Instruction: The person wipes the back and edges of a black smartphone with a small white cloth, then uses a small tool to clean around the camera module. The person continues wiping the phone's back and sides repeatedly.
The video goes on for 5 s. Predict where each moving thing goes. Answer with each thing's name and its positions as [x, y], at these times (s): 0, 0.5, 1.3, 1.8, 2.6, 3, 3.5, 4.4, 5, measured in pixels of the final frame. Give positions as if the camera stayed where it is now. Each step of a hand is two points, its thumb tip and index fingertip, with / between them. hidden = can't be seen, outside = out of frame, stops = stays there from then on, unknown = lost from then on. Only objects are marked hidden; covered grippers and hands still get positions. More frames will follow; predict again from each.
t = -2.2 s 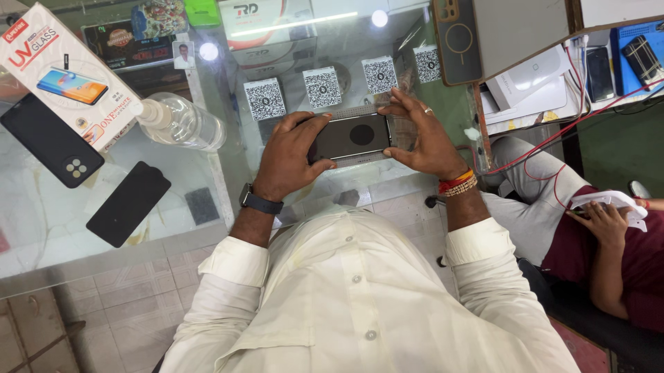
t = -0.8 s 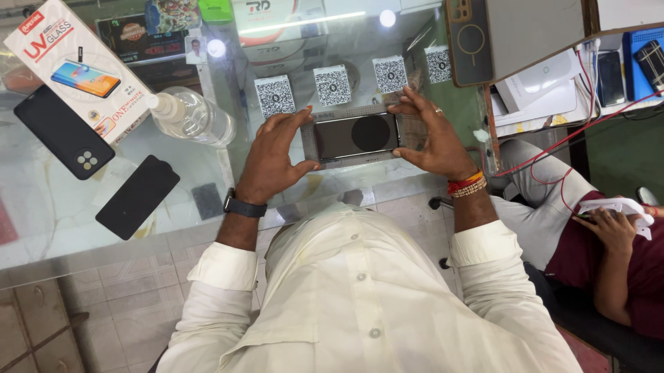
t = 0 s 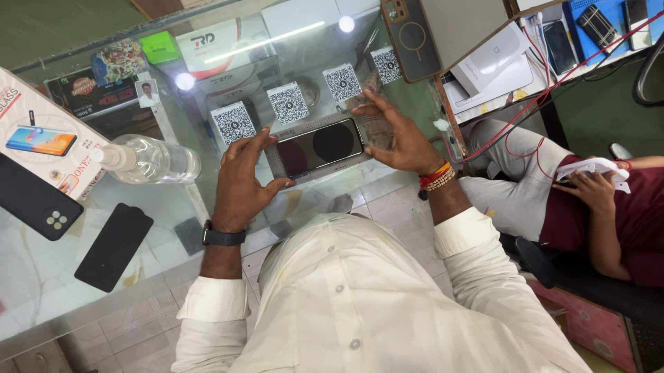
left hand: [293, 187]/[268, 127] [289, 186]/[268, 127] [280, 168]/[272, 125] [280, 164]/[274, 123] [280, 162]/[273, 123] [279, 163]/[272, 123] [296, 191]/[275, 127] [339, 203]/[314, 140] [349, 298]/[301, 259]
right hand: [366, 154]/[366, 88] [378, 136]/[371, 124] [372, 146]/[364, 141] [372, 145]/[364, 140] [371, 146]/[363, 141] [370, 145]/[362, 140] [371, 157]/[362, 152] [421, 214]/[429, 218] [407, 196]/[404, 194]

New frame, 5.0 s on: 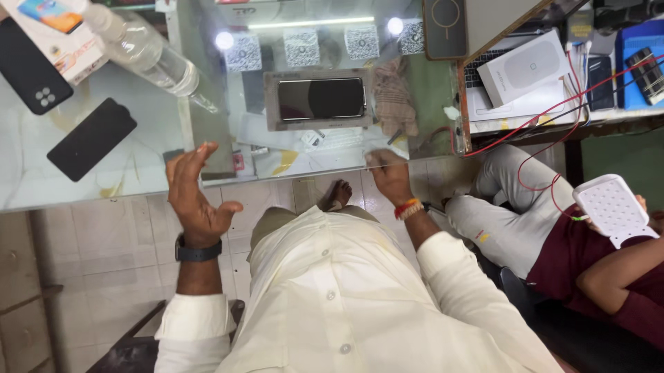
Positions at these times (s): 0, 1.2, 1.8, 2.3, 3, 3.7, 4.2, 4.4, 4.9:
small white cloth: hidden hidden hidden [267, 256] [352, 177] [342, 159] [374, 116] [368, 102] [369, 88]
left hand: [244, 204]/[204, 147] [173, 319]/[151, 291] [216, 296]/[204, 272] [253, 274]/[246, 258] [343, 184]/[342, 181] [331, 164]/[330, 161] [241, 124]/[232, 111] [240, 120]/[225, 94] [251, 120]/[233, 86]
right hand: [366, 156]/[365, 153] [315, 116]/[319, 106] [316, 137]/[318, 132] [269, 254]/[266, 249] [356, 177]/[349, 169] [348, 159]/[343, 152] [378, 106]/[376, 101] [375, 93]/[375, 85] [372, 79]/[372, 76]

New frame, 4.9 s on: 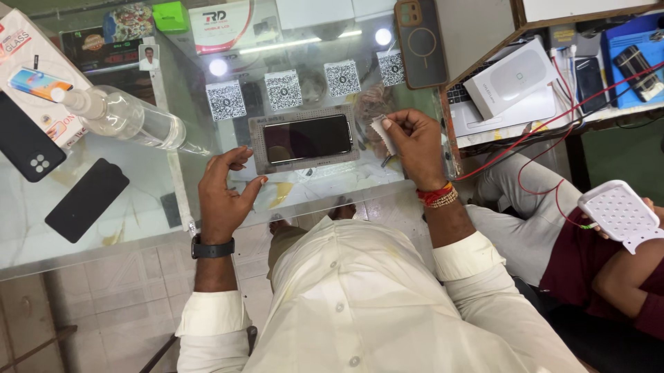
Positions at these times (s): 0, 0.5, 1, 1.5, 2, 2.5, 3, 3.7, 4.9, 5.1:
small white cloth: [382, 132] [381, 131] [382, 156] [395, 185] [403, 147] [397, 117] [392, 122] [372, 142] [364, 138] [361, 144]
left hand: [264, 178]/[244, 148] [266, 174]/[242, 144] [262, 204]/[237, 178] [264, 224]/[238, 199] [273, 189]/[250, 163] [268, 151]/[238, 126] [261, 161]/[234, 129] [250, 188]/[226, 146] stops
right hand: [385, 123]/[383, 119] [384, 124]/[389, 115] [385, 151]/[390, 138] [398, 170]/[400, 163] [408, 141]/[408, 134] [401, 110]/[402, 106] [398, 115]/[401, 111] [379, 135]/[371, 129] [367, 133]/[369, 122] [367, 138]/[357, 129]

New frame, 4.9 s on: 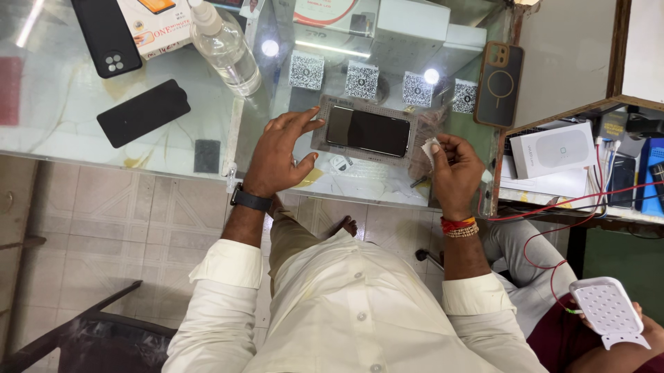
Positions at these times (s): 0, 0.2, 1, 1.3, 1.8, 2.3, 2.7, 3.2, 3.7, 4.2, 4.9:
small white cloth: [430, 149] [427, 152] [428, 149] [427, 140] [423, 138] [426, 150] [427, 151] [416, 149] [419, 146] stops
left hand: [315, 157]/[315, 107] [313, 157]/[314, 106] [317, 154]/[322, 106] [317, 151]/[323, 104] [316, 144]/[326, 100] [317, 155]/[323, 111] [317, 158]/[320, 110] [312, 156]/[314, 106] [314, 157]/[320, 110] stops
right hand: [434, 146]/[440, 136] [435, 149]/[430, 137] [433, 145]/[436, 139] [433, 136]/[434, 129] [429, 134]/[432, 129] [433, 145]/[435, 138] [432, 146]/[435, 139] [422, 144]/[421, 137] [425, 142]/[427, 135] stops

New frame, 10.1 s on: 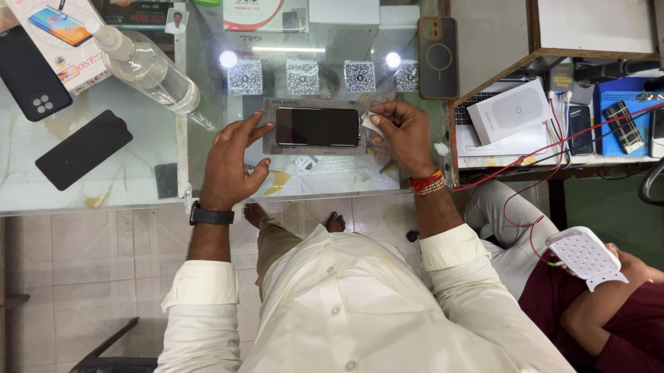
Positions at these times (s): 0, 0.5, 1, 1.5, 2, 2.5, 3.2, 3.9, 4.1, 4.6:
small white cloth: [370, 122] [375, 124] [385, 116] [391, 119] [384, 110] [378, 95] [379, 101] stops
left hand: [265, 163]/[258, 111] [269, 162]/[262, 113] [279, 158]/[265, 106] [290, 152]/[269, 97] [280, 142]/[259, 87] [272, 130]/[254, 75] [271, 138]/[252, 82] [274, 137]/[257, 82] stops
right hand: [373, 117]/[372, 109] [377, 118]/[374, 112] [387, 113]/[389, 104] [395, 117]/[396, 109] [388, 107]/[390, 103] [383, 92]/[385, 87] [383, 96]/[384, 92] stops

